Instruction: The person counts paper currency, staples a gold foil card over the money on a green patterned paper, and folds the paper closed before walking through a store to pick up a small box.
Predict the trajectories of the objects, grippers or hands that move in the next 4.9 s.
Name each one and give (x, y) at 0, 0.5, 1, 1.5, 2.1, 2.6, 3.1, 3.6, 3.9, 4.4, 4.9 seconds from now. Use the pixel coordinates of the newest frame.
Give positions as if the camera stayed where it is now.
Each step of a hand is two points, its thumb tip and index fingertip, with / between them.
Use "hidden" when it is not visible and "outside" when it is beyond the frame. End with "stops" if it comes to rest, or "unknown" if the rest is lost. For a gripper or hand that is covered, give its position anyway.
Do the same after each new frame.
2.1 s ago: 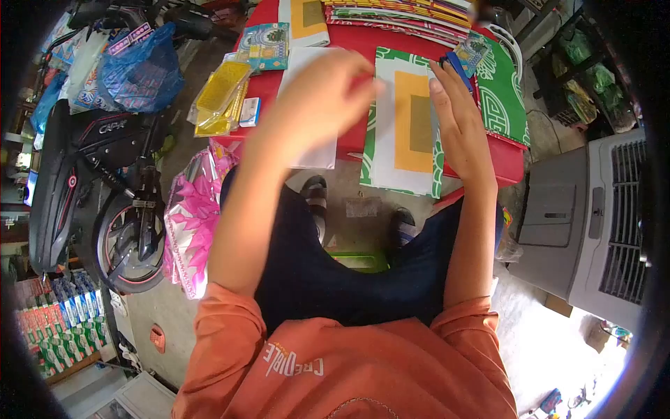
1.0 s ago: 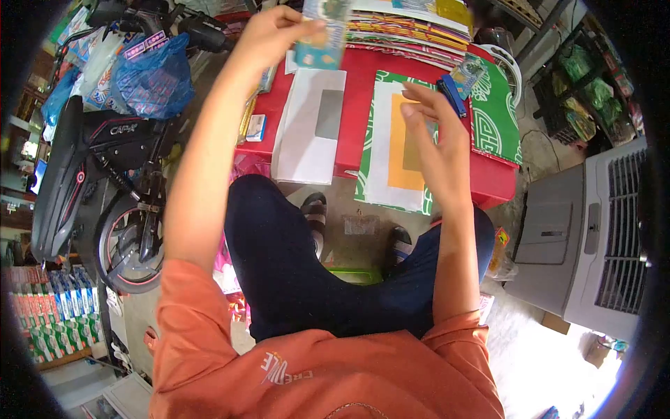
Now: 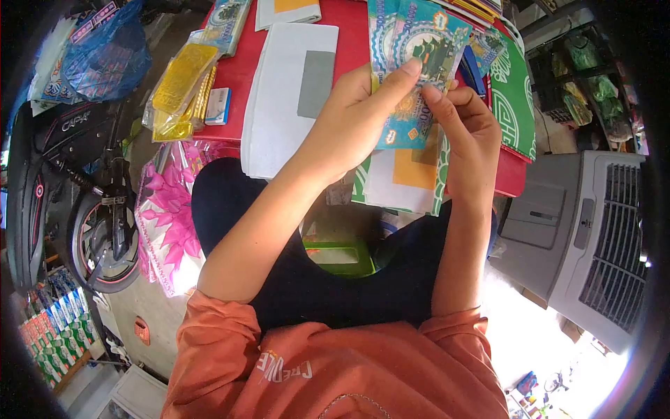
bunch of teal paper banknotes: (415, 69) (427, 68) (431, 69) (430, 75) (452, 83) (458, 83) (451, 87) (474, 88) (487, 92) (481, 97) (471, 88)
small stack of teal paper banknotes: hidden hidden hidden hidden hidden hidden hidden (282, 15) (229, 9) (229, 19) (229, 19)
left hand: (414, 65)/(428, 77) (398, 57)/(407, 64) (405, 71)/(402, 57) (410, 80)/(403, 63) (406, 71)/(412, 72) (407, 72)/(405, 63) (412, 86)/(411, 75) outside outside (402, 16)/(395, 27) (410, 59)/(416, 54)
right hand: (430, 93)/(432, 101) (449, 90)/(440, 95) (446, 87)/(437, 90) (436, 86)/(428, 83) (458, 87)/(454, 77) (470, 87)/(461, 73) (455, 88)/(447, 81) (486, 90)/(482, 77) (495, 91)/(490, 75) (489, 93)/(481, 73) (474, 91)/(466, 78)

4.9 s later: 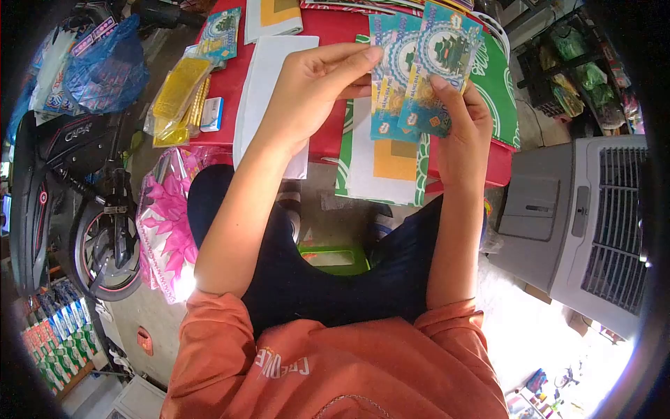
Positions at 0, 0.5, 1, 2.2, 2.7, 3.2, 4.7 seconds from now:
bunch of teal paper banknotes: (424, 73) (414, 77) (415, 63) (408, 65) (409, 66) (402, 67) (392, 92)
left hand: (373, 57)/(382, 53) (388, 67)/(392, 68) (377, 56)/(383, 53) (379, 53)/(388, 56) (387, 59)/(393, 55) (390, 65)/(389, 54) (383, 69)/(384, 62)
right hand: (439, 80)/(432, 70) (432, 81)/(427, 74) (441, 76)/(433, 71) (432, 79)/(422, 77) (429, 85)/(422, 77) (420, 85)/(413, 81) (407, 111)/(419, 73)

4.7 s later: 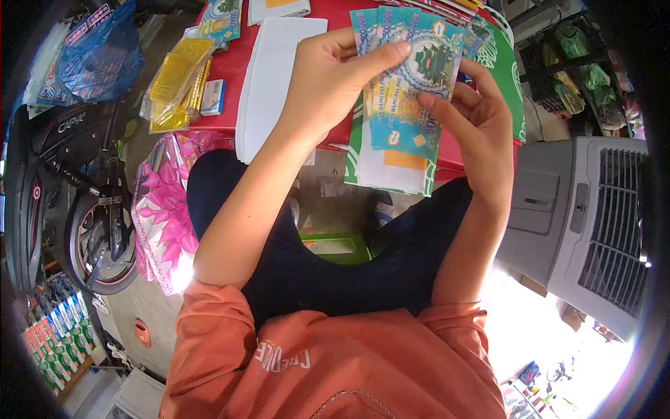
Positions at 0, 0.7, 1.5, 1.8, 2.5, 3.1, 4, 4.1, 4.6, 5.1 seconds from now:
bunch of teal paper banknotes: (410, 79) (408, 142) (404, 137) (403, 136) (402, 137) (400, 137) (417, 164) stops
clear plastic packet of gold foil cards: (179, 72) (179, 72) (179, 72) (179, 72) (179, 72) (179, 72) (184, 69) (187, 65) outside (387, 59)
left hand: (404, 54)/(403, 47) (408, 130)/(409, 99) (396, 145)/(406, 114) (395, 146)/(405, 114) (393, 143)/(406, 112) (390, 132)/(406, 105) (197, 75)/(160, 36) (199, 84)/(167, 46) outside (319, 18)/(380, 41)
right hand: (426, 99)/(437, 61) (412, 143)/(450, 106) (413, 144)/(451, 106) (417, 139)/(449, 107) (406, 170)/(417, 136) (403, 173)/(414, 137) (367, 122)/(376, 62) (373, 134)/(381, 78) (432, 146)/(448, 91) (448, 120)/(452, 94)

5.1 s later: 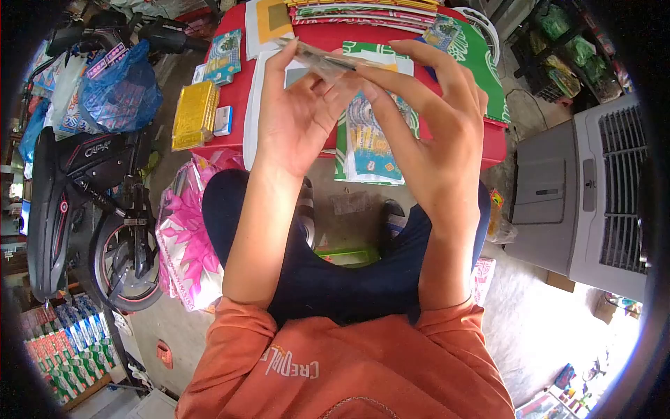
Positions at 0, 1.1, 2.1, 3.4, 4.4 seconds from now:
clear plastic packet of gold foil cards: (322, 63) (327, 69) (197, 99) (192, 115) (192, 115)
folded gold foil card: hidden (362, 72) (397, 61) (380, 168) (385, 187)
left hand: (280, 46)/(337, 55) (296, 52)/(341, 64) (215, 100)/(178, 79) (336, 104)/(346, 123) (361, 150)/(359, 169)
right hand: (383, 95)/(376, 73) (374, 102)/(379, 90) (447, 79)/(455, 72) (427, 226)/(436, 201) (403, 213)/(410, 171)

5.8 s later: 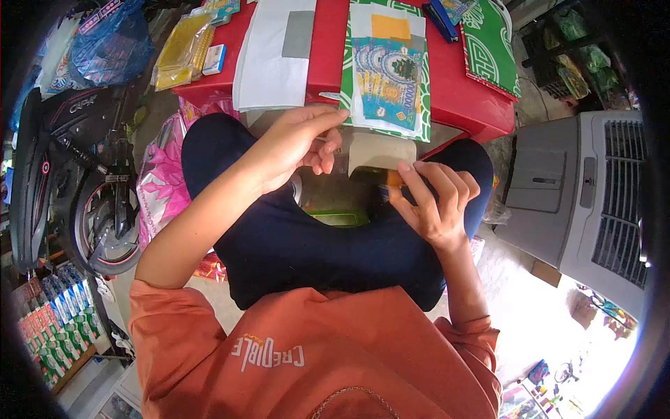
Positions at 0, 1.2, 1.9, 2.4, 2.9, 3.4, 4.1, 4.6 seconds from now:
bunch of teal paper banknotes: (388, 84) (388, 84) (388, 84) (388, 84) (388, 84) (381, 99) (433, 38) (418, 33)
green patterned paper with white and orange sheets: (386, 67) (386, 67) (386, 67) (386, 67) (386, 67) (383, 89) (431, 23) (425, 17)
folded gold foil card: (381, 159) (390, 145) (381, 131) (382, 121) (382, 124) (375, 155) (402, 89) (400, 58)
left hand: (345, 109)/(338, 132) (350, 99)/(368, 111) (358, 103)/(371, 112) (356, 108)/(372, 112) (354, 97)/(373, 105) (357, 141)/(366, 140) (380, 91)/(379, 82) (388, 59)/(381, 50)
right hand: (399, 182)/(399, 167) (400, 156)/(394, 150) (397, 148)/(395, 110) (396, 146)/(391, 102) (393, 151)/(387, 114) (436, 138)/(415, 130) (448, 37)/(440, 23) (430, 31)/(425, 21)

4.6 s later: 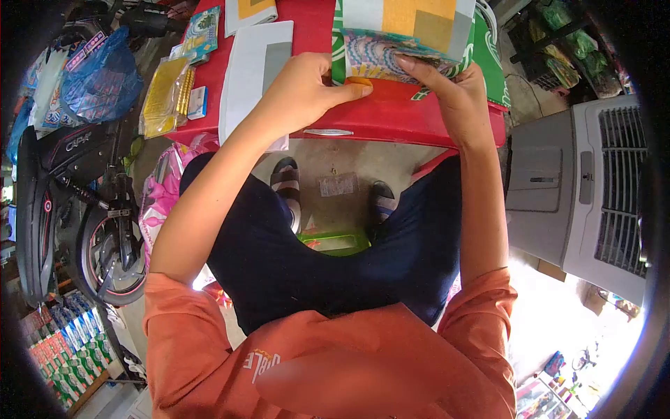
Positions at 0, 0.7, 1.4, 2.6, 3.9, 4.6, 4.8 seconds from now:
bunch of teal paper banknotes: (396, 60) (388, 58) (386, 56) (364, 111) (365, 119) (364, 125) (363, 125)
green patterned paper with white and orange sheets: (403, 37) (398, 37) (395, 36) (359, 97) (363, 106) (367, 111) (367, 111)
folded gold foil card: (379, 90) (374, 91) (372, 89) (389, 157) (392, 162) (396, 171) (394, 172)
blue stapler: hidden hidden hidden (420, 33) (417, 192) (407, 175) (405, 179)
left hand: (366, 91)/(361, 80) (368, 93)/(356, 83) (368, 93)/(362, 79) (380, 156)/(382, 146) (387, 160)/(389, 154) (388, 166)/(390, 160) (395, 153)/(397, 145)
right hand: (407, 60)/(401, 47) (403, 62)/(397, 48) (403, 57)/(393, 45) (411, 12)/(429, 3) (428, 191)/(403, 190) (415, 171)/(403, 159) (411, 175)/(399, 164)

